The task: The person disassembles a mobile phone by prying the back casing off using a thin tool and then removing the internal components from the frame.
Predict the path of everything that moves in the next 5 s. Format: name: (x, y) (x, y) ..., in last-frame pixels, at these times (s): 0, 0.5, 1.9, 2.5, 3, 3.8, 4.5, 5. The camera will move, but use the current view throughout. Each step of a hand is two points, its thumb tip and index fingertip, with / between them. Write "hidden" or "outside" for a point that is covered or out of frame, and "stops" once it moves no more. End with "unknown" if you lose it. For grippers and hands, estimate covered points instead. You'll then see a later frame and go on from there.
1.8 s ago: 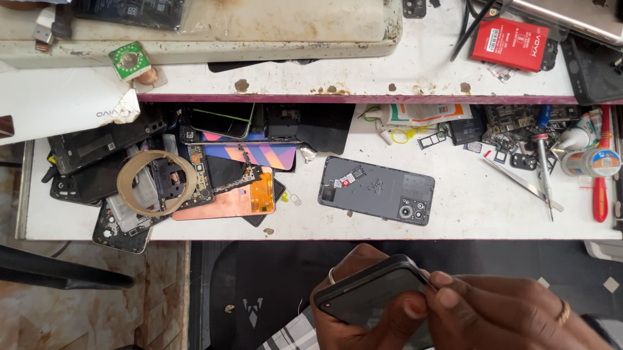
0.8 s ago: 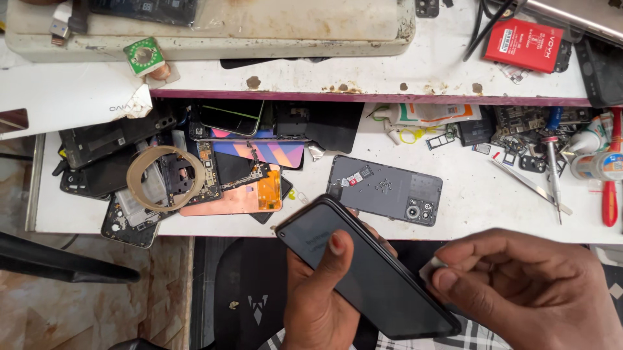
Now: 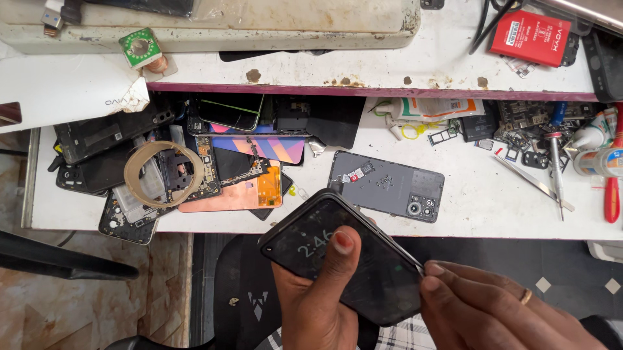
black smartphone: (346, 259) (340, 263) (327, 241) (324, 225) (365, 240) (451, 261) (447, 282) (443, 277)
thin metal pry tool: (422, 271) (413, 266) (417, 259) (457, 245) (496, 222) (554, 187) (508, 280) (495, 281)
left hand: (346, 238)/(327, 214) (341, 236)/(317, 210) (316, 212)/(299, 188) (270, 185)/(281, 177) (287, 212)/(299, 192) (464, 272)/(452, 244) (483, 310)/(466, 279) (486, 300)/(462, 270)
right hand: (428, 291)/(433, 282) (420, 270)/(436, 276) (424, 270)/(432, 269) (467, 250)/(461, 235) (452, 292)/(465, 277) (545, 204)/(541, 158) (523, 289)/(520, 265) (516, 294)/(499, 289)

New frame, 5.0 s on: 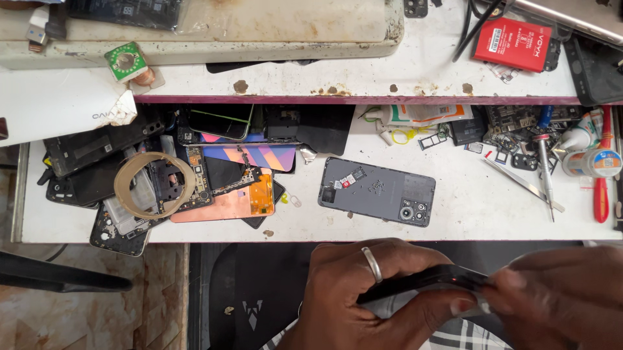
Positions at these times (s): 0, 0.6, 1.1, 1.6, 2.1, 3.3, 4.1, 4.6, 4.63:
black smartphone: (428, 282) (425, 284) (414, 286) (416, 290) (416, 291) (413, 288) (410, 298) (415, 301) (415, 301)
thin metal pry tool: (487, 283) (472, 272) (453, 275) (464, 280) hidden hidden (452, 258) (450, 263) (450, 263)
left hand: (470, 304)/(447, 275) (464, 292)/(444, 267) (445, 288)/(437, 259) (454, 306)/(439, 279) (453, 307)/(438, 280) (434, 278)/(406, 269) (423, 272)/(423, 261) stops
right hand: (508, 295)/(491, 291) (478, 283)/(482, 263) (456, 305)/(454, 290) (464, 291)/(480, 271) (464, 286)/(478, 282) (475, 283)/(487, 269) (466, 263)/(470, 246) (466, 270)/(468, 254) (466, 271)/(470, 254)

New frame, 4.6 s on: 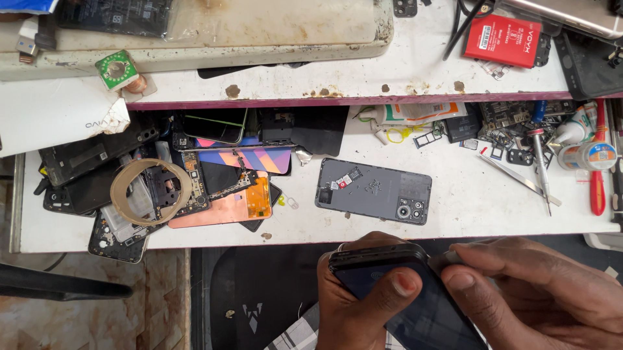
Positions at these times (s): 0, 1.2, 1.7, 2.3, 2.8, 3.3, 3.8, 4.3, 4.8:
black smartphone: (407, 299) (392, 293) (399, 297) (368, 271) (356, 272) (349, 258) (336, 252) (331, 261) (346, 234)
thin metal pry tool: (443, 261) (444, 274) (459, 259) (423, 264) (414, 270) (429, 268) (420, 266) (414, 272) (420, 242)
left hand: (416, 274)/(413, 262) (436, 299)/(425, 274) (373, 256)/(376, 233) (335, 227)/(350, 223) (341, 234)/(343, 225) (297, 206)/(305, 195) (296, 208)/(301, 205) (292, 220)/(284, 218) (359, 214)/(335, 185)
right hand: (459, 268)/(462, 251) (452, 270)/(447, 252) (467, 267)/(471, 253) (435, 274)/(436, 252) (420, 286)/(433, 275) (444, 273)/(436, 257) (431, 272)/(435, 258) (426, 276)/(434, 273) (428, 250)/(439, 241)

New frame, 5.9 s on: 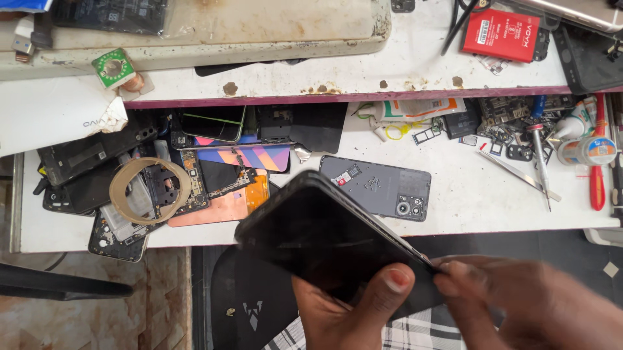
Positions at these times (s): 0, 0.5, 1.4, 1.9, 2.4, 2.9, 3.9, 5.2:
black smartphone: (339, 248) (334, 229) (324, 226) (320, 236) (321, 237) (325, 229) (338, 248) (344, 289)
thin metal pry tool: (435, 267) (446, 246) (437, 256) (435, 273) (438, 277) (448, 273) (444, 246) (442, 241)
left hand: (407, 268)/(370, 229) (364, 239)/(345, 202) (364, 233)/(330, 201) (367, 250)/(324, 209) (357, 250)/(330, 207) (328, 225)/(333, 208) (380, 243)/(355, 207) (399, 276)/(366, 254)
right hand: (440, 284)/(455, 272) (460, 254)/(460, 243) (455, 259)/(452, 250) (444, 282)/(456, 275) (449, 282)/(461, 276) (458, 270)/(469, 267) (446, 254)/(457, 240) (451, 248)/(467, 248)

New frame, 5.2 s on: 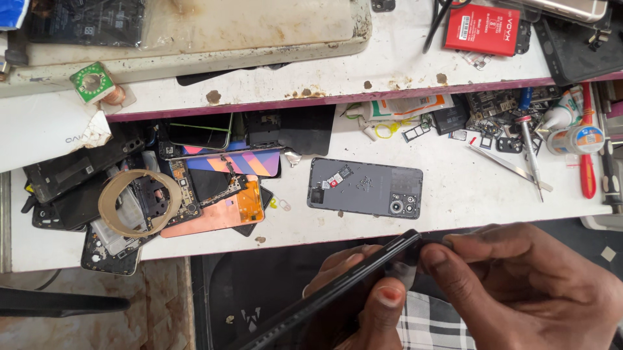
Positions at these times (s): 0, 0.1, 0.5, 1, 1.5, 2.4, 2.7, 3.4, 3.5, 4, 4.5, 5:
black smartphone: (336, 297) (342, 297) (342, 293) (357, 295) (330, 249) (415, 290) (434, 297) (413, 300) (411, 300) (417, 308) (419, 316) (413, 310)
thin metal pry tool: (430, 243) (431, 245) (422, 240) (420, 241) (449, 218) (494, 183) (473, 265) (446, 276) (440, 275) (446, 278) (441, 283) (458, 282)
left hand: (390, 280)/(357, 259) (396, 283)/(361, 261) (390, 281)/(355, 258) (383, 272)/(396, 251) (372, 240)/(359, 208) (443, 280)/(428, 262) (454, 303)/(427, 284) (453, 311)/(420, 290) (454, 312)/(416, 284) (448, 332)/(405, 304) (455, 333)/(414, 315) (447, 337)/(417, 296)
right hand: (439, 249)/(455, 249) (441, 255)/(459, 253) (435, 248)/(448, 244) (426, 244)/(444, 241) (407, 274)/(426, 265) (506, 187)/(494, 149) (486, 267)/(470, 243) (455, 288)/(460, 263) (452, 298)/(458, 273) (462, 286)/(458, 270) (448, 292)/(455, 275) (481, 301)/(489, 298)

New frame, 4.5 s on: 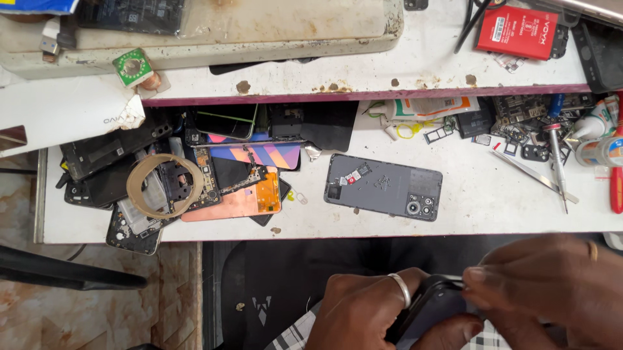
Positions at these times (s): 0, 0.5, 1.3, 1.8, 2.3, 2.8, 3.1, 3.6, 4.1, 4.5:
black smartphone: (433, 311) (428, 303) (429, 307) (430, 307) (420, 309) (413, 304) (412, 308) (410, 307) (407, 304) (413, 307)
thin metal pry tool: (458, 281) (475, 281) (499, 282) (498, 283) (486, 284) (470, 266) (465, 278) (461, 272) (458, 268) (467, 270)
left hand: (470, 330)/(427, 311) (463, 331)/(433, 291) (452, 317)/(427, 299) (467, 324)/(425, 282) (449, 325)/(420, 297) (441, 315)/(413, 294) (443, 316)/(415, 292) (441, 317)/(408, 298) (441, 315)/(408, 291) (440, 317)/(415, 301)
right hand: (465, 291)/(474, 274) (497, 303)/(506, 301) (519, 295)/(508, 270) (511, 280)/(505, 264) (493, 294)/(493, 271) (474, 278)/(477, 257) (474, 289)/(475, 264) (471, 281)/(466, 262) (462, 279)/(465, 258) (471, 279)/(467, 271)

